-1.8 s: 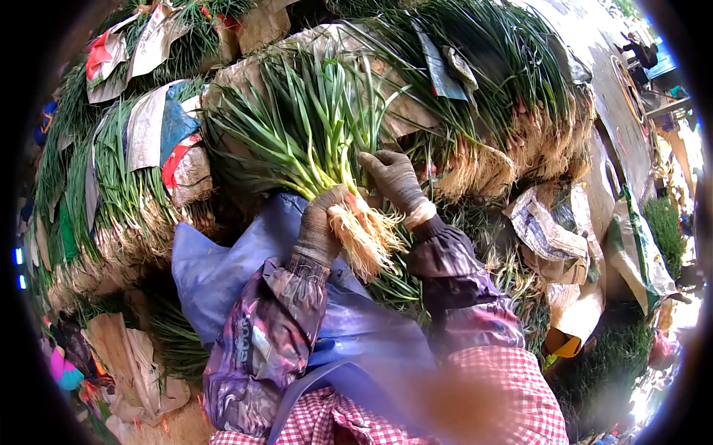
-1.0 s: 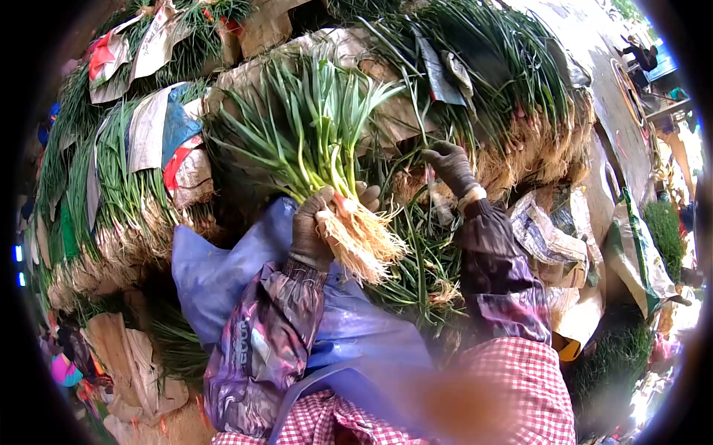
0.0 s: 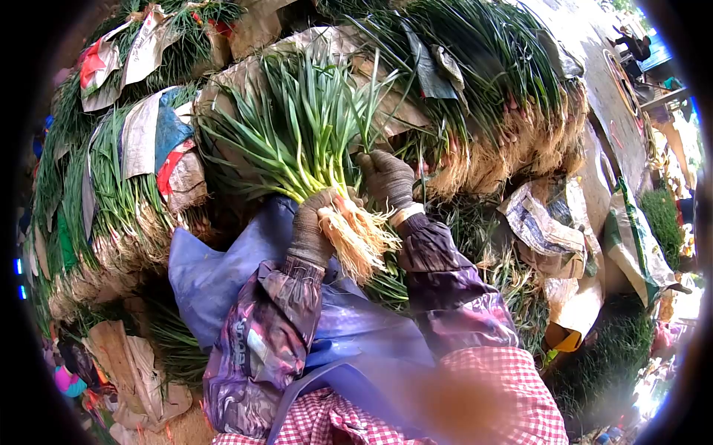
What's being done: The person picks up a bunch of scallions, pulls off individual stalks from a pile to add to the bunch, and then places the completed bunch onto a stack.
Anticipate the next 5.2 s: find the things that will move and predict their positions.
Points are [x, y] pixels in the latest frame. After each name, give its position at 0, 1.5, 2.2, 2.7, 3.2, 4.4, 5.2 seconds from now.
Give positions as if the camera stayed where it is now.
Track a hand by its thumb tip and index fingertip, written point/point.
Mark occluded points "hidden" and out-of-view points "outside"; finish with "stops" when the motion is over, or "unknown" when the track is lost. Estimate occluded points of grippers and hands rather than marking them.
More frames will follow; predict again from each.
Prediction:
bunch of scallions: [317, 167] [323, 166] [326, 167] [326, 173] [323, 174] [320, 172] [317, 186]
single scallion stalk: hidden hidden [448, 139] [361, 171] hidden hidden hidden
left hand: [330, 189]/[348, 190] [323, 190]/[360, 190] [326, 191]/[349, 190] [321, 192]/[344, 191] [297, 191]/[327, 188] [333, 198]/[348, 200] [296, 204]/[338, 199]
right hand: [361, 160]/[370, 164] [375, 140]/[360, 146] [445, 144]/[453, 149] [372, 221]/[371, 210] [354, 169]/[353, 144] [364, 164]/[366, 163] [378, 232]/[375, 224]

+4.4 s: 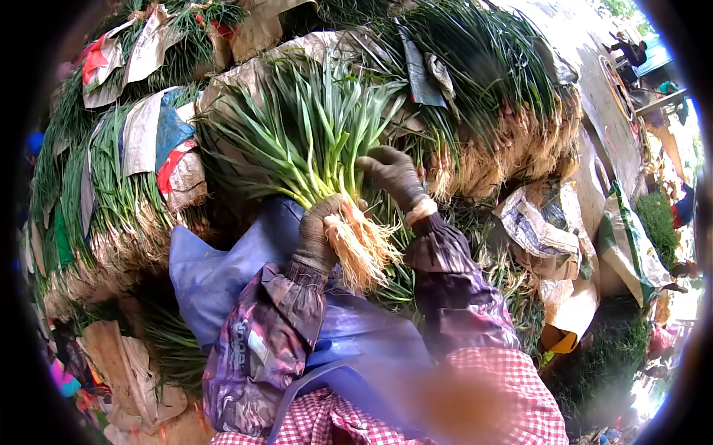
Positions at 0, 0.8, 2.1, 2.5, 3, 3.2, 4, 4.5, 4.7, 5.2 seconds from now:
bunch of scallions: [323, 172] [308, 180] [122, 307] [125, 325] [127, 329] [130, 347] [132, 432] [208, 351] [211, 350] [215, 348]
left hand: [335, 197]/[350, 200] [301, 201]/[341, 198] [132, 444]/[145, 439] outside outside outside unknown
right hand: [364, 165]/[367, 165] [377, 232]/[374, 224] [155, 128]/[147, 101] [232, 73]/[245, 72] [129, 170]/[125, 154] [153, 112]/[164, 103] [327, 199]/[323, 192] [336, 239]/[336, 229] [342, 239]/[342, 229] [351, 236]/[353, 226]

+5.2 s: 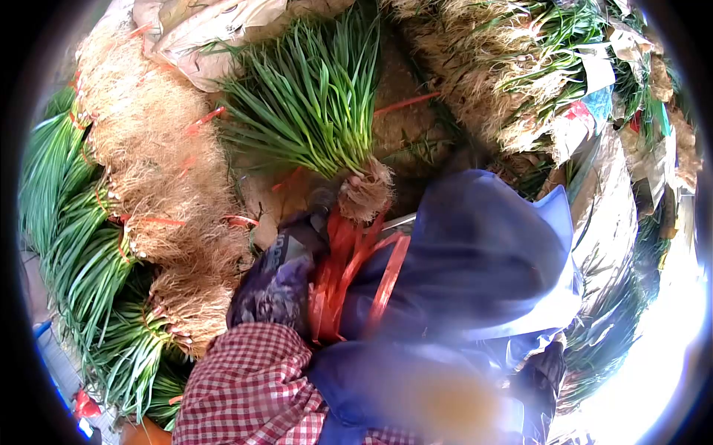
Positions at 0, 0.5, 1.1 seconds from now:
left hand: [338, 151]/[344, 155] [335, 171]/[340, 172] [316, 167]/[313, 161]
right hand: [537, 323]/[539, 318] [534, 328]/[536, 324] [526, 331]/[526, 329]

